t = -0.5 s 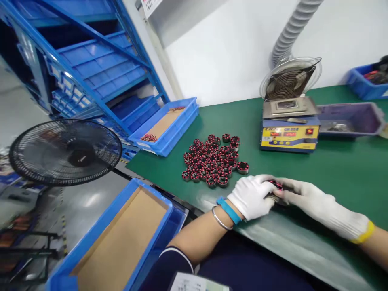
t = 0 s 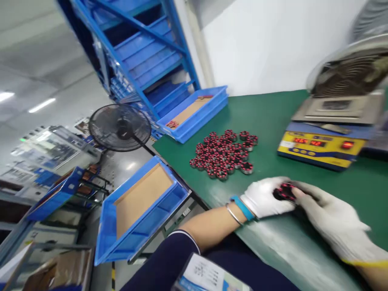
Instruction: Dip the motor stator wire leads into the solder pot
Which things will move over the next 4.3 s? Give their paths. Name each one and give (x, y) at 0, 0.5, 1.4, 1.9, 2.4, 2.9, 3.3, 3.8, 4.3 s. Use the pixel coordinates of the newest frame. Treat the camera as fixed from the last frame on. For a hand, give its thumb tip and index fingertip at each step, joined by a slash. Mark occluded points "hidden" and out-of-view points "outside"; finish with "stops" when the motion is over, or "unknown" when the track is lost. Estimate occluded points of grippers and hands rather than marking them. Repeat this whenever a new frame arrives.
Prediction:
black and red motor stator: (286, 192) (281, 189) (309, 188) (309, 187) (311, 183) (313, 181) (310, 181) (387, 105) (361, 79)
left hand: (295, 205)/(294, 185) (293, 200)/(284, 180) (325, 200)/(320, 176) (314, 195)/(315, 190) (299, 165)/(289, 176) (294, 166)/(285, 179) (296, 172)/(286, 181) (314, 197)/(313, 195) (325, 220)/(330, 207)
right hand: (290, 190)/(287, 187) (295, 194)/(285, 184) (311, 187)/(310, 178) (311, 188)/(321, 178) (309, 185)/(318, 174) (306, 183)/(323, 174) (306, 185)/(320, 175) (370, 108)/outside (344, 91)/(366, 76)

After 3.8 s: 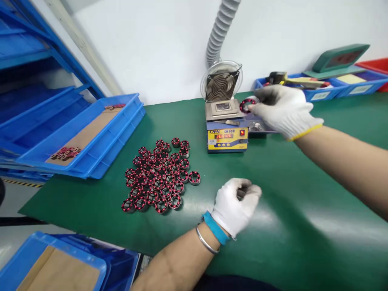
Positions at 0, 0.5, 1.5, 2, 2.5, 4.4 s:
black and red motor stator: (249, 105) (229, 89) (223, 129) (222, 161) (231, 133) hidden
left hand: (255, 188)/(251, 185) (267, 204)/(259, 187) (239, 173)/(219, 156) (224, 165)/(219, 157) (227, 167)/(214, 158) (258, 189)/(244, 170)
right hand: (246, 108)/(252, 97) (225, 97)/(229, 88) (219, 134)/(218, 125) (220, 158)/(216, 154) (230, 125)/(231, 119) unknown

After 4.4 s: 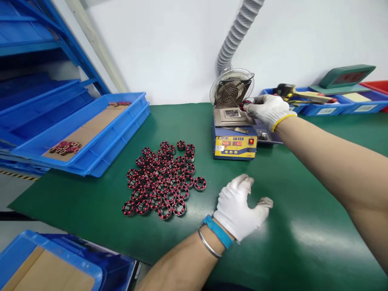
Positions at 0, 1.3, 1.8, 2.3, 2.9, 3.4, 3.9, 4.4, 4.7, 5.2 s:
black and red motor stator: (199, 184) (199, 184) (199, 184) (222, 193) (230, 205) (232, 192) (232, 189) (239, 181) (241, 184) (240, 185)
left hand: (269, 201)/(254, 180) (265, 198)/(248, 177) (217, 191)/(203, 179) (221, 198)/(220, 194) (236, 222)/(232, 184) (237, 199)/(230, 184) (232, 197)/(229, 176) (222, 180)/(221, 187) (246, 192)/(234, 199) (238, 194)/(232, 205)

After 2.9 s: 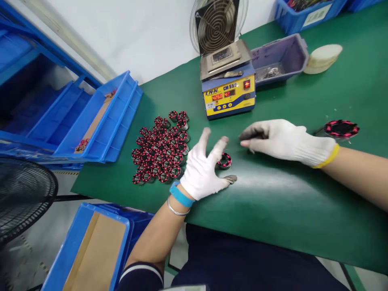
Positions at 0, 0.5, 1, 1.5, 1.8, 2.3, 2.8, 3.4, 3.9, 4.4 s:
black and red motor stator: (224, 161) (226, 148) (225, 145) (229, 135) (226, 136) (225, 137) (230, 54) (211, 36) (212, 23) (202, 130)
left hand: (232, 176)/(224, 140) (232, 155)/(225, 141) (227, 154)/(223, 133) (202, 137)/(206, 144) (227, 141)/(220, 153) (218, 146)/(219, 159) (236, 160)/(235, 155) (248, 173)/(244, 155) (244, 162)/(235, 145) (202, 134)/(196, 126)
right hand: (237, 144)/(237, 140) (238, 145)/(237, 143) (224, 146)/(220, 134) (228, 140)/(228, 124) (228, 142)/(228, 124) (227, 142)/(228, 124) (227, 60)/(232, 37) (212, 39)/(225, 39) (205, 34)/(225, 21) (199, 135)/(203, 123)

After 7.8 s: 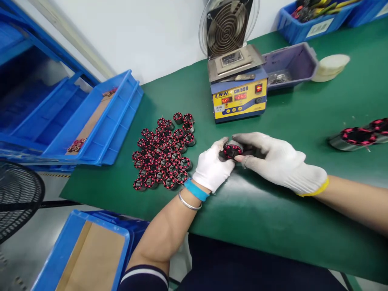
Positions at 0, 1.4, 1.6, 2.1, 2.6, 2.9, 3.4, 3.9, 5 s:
black and red motor stator: (232, 151) (246, 144) (247, 139) (230, 28) (224, 44) (218, 51) (216, 136) (243, 36) (239, 47)
black and red motor stator: (184, 164) (184, 164) (184, 164) (184, 164) (184, 164) (184, 164) (184, 164) hidden (214, 143)
left hand: (231, 159)/(230, 142) (235, 152)/(228, 162) (232, 158)/(233, 166) (266, 179)/(255, 168) (266, 180)/(254, 173) (256, 162)/(238, 141) (221, 142)/(221, 133) (217, 150)/(199, 135) (230, 157)/(218, 145)
right hand: (234, 156)/(228, 138) (245, 149)/(238, 130) (249, 139)/(244, 120) (232, 32)/(245, 30) (228, 48)/(230, 40) (217, 55)/(235, 36) (215, 123)/(235, 137) (241, 40)/(256, 30) (237, 50)/(259, 50)

